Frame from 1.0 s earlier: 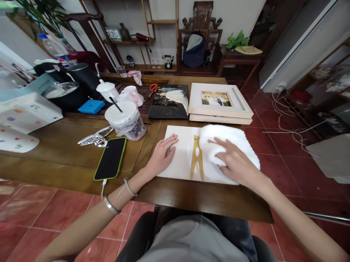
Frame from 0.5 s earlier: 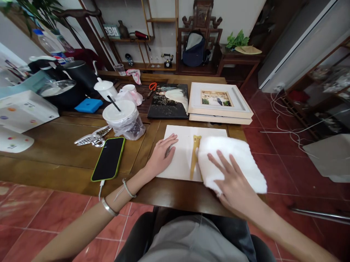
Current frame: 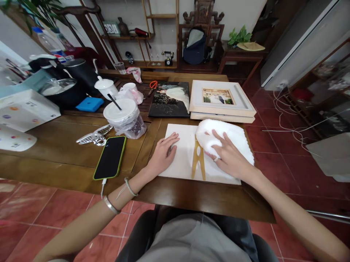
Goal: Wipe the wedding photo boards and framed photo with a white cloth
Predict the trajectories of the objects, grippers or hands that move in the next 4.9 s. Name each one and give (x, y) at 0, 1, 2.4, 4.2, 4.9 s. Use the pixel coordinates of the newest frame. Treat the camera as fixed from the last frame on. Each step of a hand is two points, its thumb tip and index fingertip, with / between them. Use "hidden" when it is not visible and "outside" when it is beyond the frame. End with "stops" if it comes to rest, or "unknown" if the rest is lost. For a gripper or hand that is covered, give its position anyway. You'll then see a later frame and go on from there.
white fluffy cloth: (225, 143) (219, 152) (203, 141) (187, 122) (239, 137)
right hand: (212, 154)/(210, 156) (207, 168)/(201, 167) (186, 165)/(184, 157) (181, 136)/(175, 138) (239, 148)/(223, 146)

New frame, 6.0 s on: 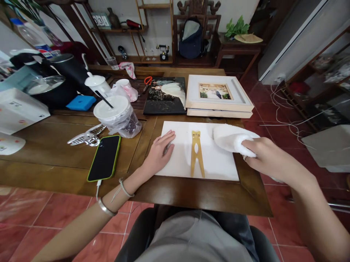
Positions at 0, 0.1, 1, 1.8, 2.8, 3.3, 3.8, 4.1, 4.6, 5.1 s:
white fluffy cloth: (238, 140) (232, 137) (231, 167) (225, 160) (215, 146) (211, 151) (202, 141) (205, 174) (199, 138) (194, 127)
right hand: (251, 154)/(250, 158) (245, 152)/(242, 156) (248, 193)/(232, 195) (217, 186)/(209, 187) (200, 169)/(196, 167) (203, 174)/(192, 168) (185, 161)/(182, 156) (188, 202)/(184, 197) (186, 152)/(181, 148) unknown

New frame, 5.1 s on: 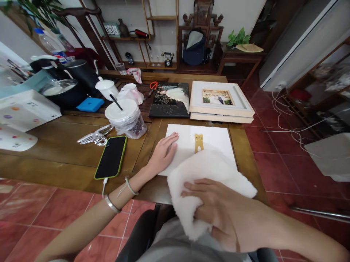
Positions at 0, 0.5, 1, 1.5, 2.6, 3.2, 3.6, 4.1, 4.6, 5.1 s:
white fluffy cloth: (197, 130) (191, 117) (223, 128) (256, 139) (229, 153) (227, 151) (230, 178) (214, 134) (221, 184) (210, 140)

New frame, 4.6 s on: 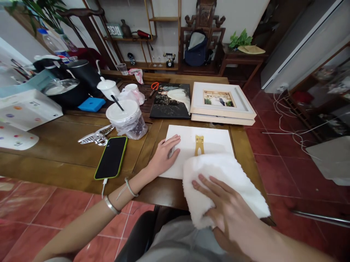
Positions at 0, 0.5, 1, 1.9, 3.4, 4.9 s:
white fluffy cloth: (221, 187) (211, 142) (209, 178) (209, 176) (259, 118) (230, 147)
right hand: (216, 217)/(207, 219) (198, 156)/(190, 150) (204, 202)/(193, 201) (222, 184)/(224, 195) (248, 148)/(245, 159) (222, 162)/(209, 158)

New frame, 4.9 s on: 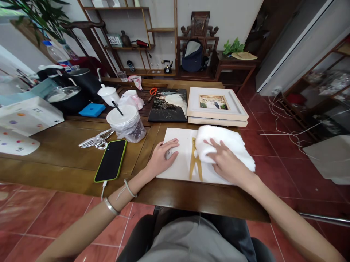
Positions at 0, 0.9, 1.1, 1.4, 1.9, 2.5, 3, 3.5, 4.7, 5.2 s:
white fluffy cloth: (224, 147) (213, 139) (219, 162) (221, 178) (209, 138) (211, 174) (205, 149) (207, 180) (233, 139) (230, 140)
right hand: (217, 162)/(205, 158) (201, 152)/(193, 148) (209, 183)/(201, 183) (223, 204)/(205, 203) (196, 147)/(190, 145) (214, 200)/(202, 205) (190, 167)/(183, 163) (213, 200)/(210, 202) (235, 144)/(224, 147) (222, 155)/(218, 162)

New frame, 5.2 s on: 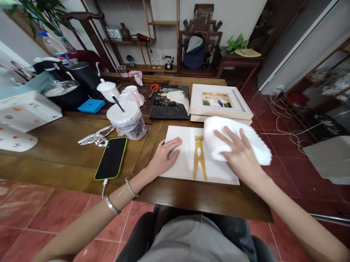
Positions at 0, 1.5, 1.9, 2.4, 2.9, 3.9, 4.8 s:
white fluffy cloth: (235, 140) (231, 161) (228, 161) (222, 144) (224, 172) (221, 175) (207, 179)
right hand: (227, 155)/(222, 162) (223, 182)/(218, 184) (225, 172)/(219, 173) (209, 156)/(205, 157) (223, 195)/(220, 201) (205, 202)/(197, 197) (186, 208)/(184, 199)

